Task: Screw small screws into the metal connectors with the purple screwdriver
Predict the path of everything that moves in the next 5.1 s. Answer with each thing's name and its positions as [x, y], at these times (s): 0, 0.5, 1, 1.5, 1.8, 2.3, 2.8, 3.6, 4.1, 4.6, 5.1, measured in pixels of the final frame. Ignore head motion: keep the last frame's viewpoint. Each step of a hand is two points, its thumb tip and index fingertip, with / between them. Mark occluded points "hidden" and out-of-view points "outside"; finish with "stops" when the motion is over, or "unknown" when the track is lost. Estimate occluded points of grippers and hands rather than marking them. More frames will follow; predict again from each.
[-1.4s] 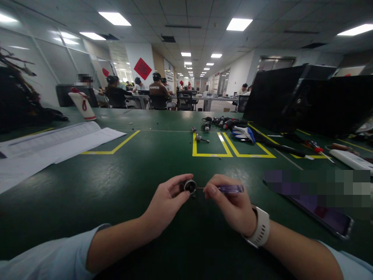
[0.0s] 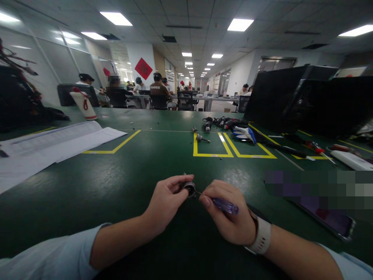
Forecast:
purple screwdriver: [219, 203] [216, 202] [215, 181] [210, 196] [214, 177] [218, 194] [213, 208] [211, 180] [213, 179] [219, 182] [211, 198]
round metal connector: [189, 188] [189, 188] [184, 182] [185, 183] [185, 182] [187, 184] [187, 186] [182, 179] [184, 182] [187, 182] [187, 186]
left hand: [192, 189]/[194, 177] [192, 190]/[195, 178] [188, 182]/[188, 171] [189, 184]/[190, 172] [189, 183]/[189, 171] [191, 185]/[191, 173] [190, 184]/[192, 174] [186, 181]/[185, 168] [187, 182]/[187, 173] [187, 184]/[188, 172] [189, 185]/[193, 177]
right hand: [205, 201]/[202, 206] [203, 202]/[199, 207] [203, 179]/[203, 190] [198, 200]/[200, 206] [204, 176]/[204, 186] [205, 194]/[199, 195] [201, 207]/[194, 203] [201, 176]/[200, 185] [201, 179]/[203, 190] [208, 182]/[204, 185] [200, 199]/[194, 199]

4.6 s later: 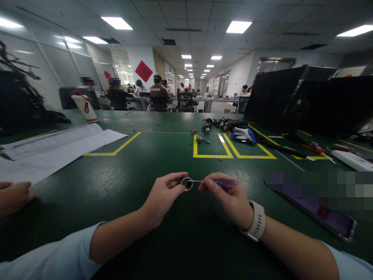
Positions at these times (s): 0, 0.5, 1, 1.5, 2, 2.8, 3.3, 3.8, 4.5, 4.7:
purple screwdriver: [218, 183] [211, 199] [209, 207] [206, 161] [199, 159] [198, 160] [196, 162] stops
round metal connector: [186, 184] [187, 187] [186, 189] [176, 159] [177, 156] [180, 159] stops
left hand: [187, 185]/[188, 174] [189, 187]/[192, 178] [187, 188]/[194, 182] [179, 163]/[178, 151] [185, 159]/[181, 155] [184, 162]/[184, 162] stops
right hand: [208, 183]/[203, 187] [200, 200]/[193, 200] [198, 208]/[190, 206] [204, 155]/[200, 161] [195, 157]/[193, 157] [191, 158]/[189, 160] [189, 162]/[188, 165] [188, 163]/[186, 165] [188, 163]/[186, 167] [191, 162]/[188, 164]

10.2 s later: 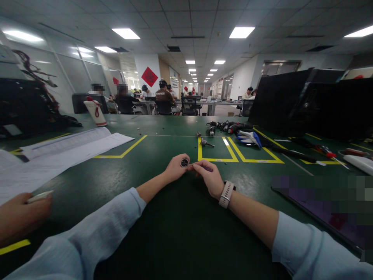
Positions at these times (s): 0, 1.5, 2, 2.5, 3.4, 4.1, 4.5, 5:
purple screwdriver: [202, 166] [202, 166] [206, 167] [207, 165] [203, 161] [229, 147] [239, 149] [236, 148]
round metal connector: [184, 163] [186, 166] [186, 166] [188, 167] [189, 162] [225, 147] [237, 152] [234, 152]
left hand: [191, 166]/[189, 165] [193, 170]/[190, 169] [196, 172]/[191, 169] [194, 171]/[193, 171] [191, 153]/[193, 159] [187, 154]/[187, 150] [193, 158]/[192, 154] [193, 158]/[193, 156]
right hand: [194, 165]/[192, 167] [199, 163]/[198, 165] [198, 162]/[197, 169] [200, 161]/[198, 167] [193, 167]/[196, 160] [221, 148]/[224, 144] [237, 154]/[238, 149] [232, 150]/[232, 146]

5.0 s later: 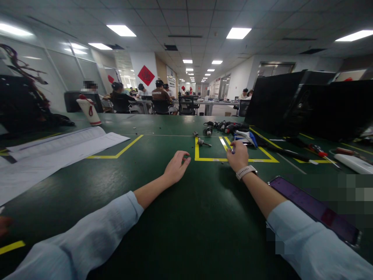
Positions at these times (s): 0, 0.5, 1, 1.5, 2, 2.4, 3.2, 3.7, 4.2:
purple screwdriver: [233, 148] [208, 144] [203, 143] [205, 145] [203, 173] [211, 184] [210, 179] [220, 180] [230, 175]
round metal connector: [201, 142] [201, 142] [199, 141] [200, 150] [199, 176] [206, 190] [205, 190] [201, 184] [191, 178]
left hand: [190, 158]/[190, 156] [191, 152]/[193, 150] [198, 150]/[199, 152] [194, 159]/[198, 161] [201, 198]/[209, 202] [199, 208]/[210, 216] [196, 193]/[202, 192] [204, 195]/[206, 180] [194, 186]/[196, 170]
right hand: [229, 150]/[229, 146] [207, 144]/[206, 143] [203, 145]/[202, 143] [204, 150]/[201, 148] [203, 175]/[199, 174] [212, 190]/[207, 189] [211, 188]/[207, 193] [205, 190]/[215, 183] [220, 175]/[220, 177]

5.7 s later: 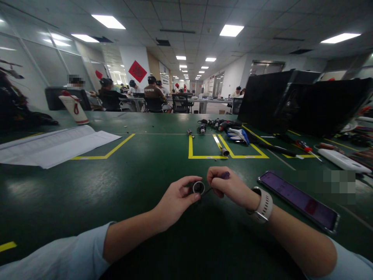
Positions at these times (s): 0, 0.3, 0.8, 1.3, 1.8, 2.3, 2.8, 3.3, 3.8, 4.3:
purple screwdriver: [218, 181] [217, 182] [216, 182] [219, 181] [221, 181] [215, 182] [213, 188] [208, 201] [209, 203] [213, 189]
round metal connector: [198, 187] [194, 184] [200, 192] [194, 184] [187, 180] [183, 180] [182, 181] [182, 184] [181, 184] [181, 181]
left hand: [201, 197]/[202, 179] [197, 193]/[198, 176] [204, 201]/[206, 184] [197, 193]/[199, 177] [191, 187]/[191, 171] [187, 184]/[187, 171] [185, 184]/[186, 171] [186, 183]/[187, 174] [186, 182]/[186, 174] [183, 181]/[184, 173]
right hand: [212, 186]/[211, 187] [211, 185]/[211, 188] [209, 188]/[209, 190] [213, 184]/[212, 186] [215, 186]/[215, 187] [211, 184]/[212, 186] [203, 189]/[203, 191] [200, 202]/[196, 204] [202, 203]/[199, 206] [206, 191]/[206, 194]

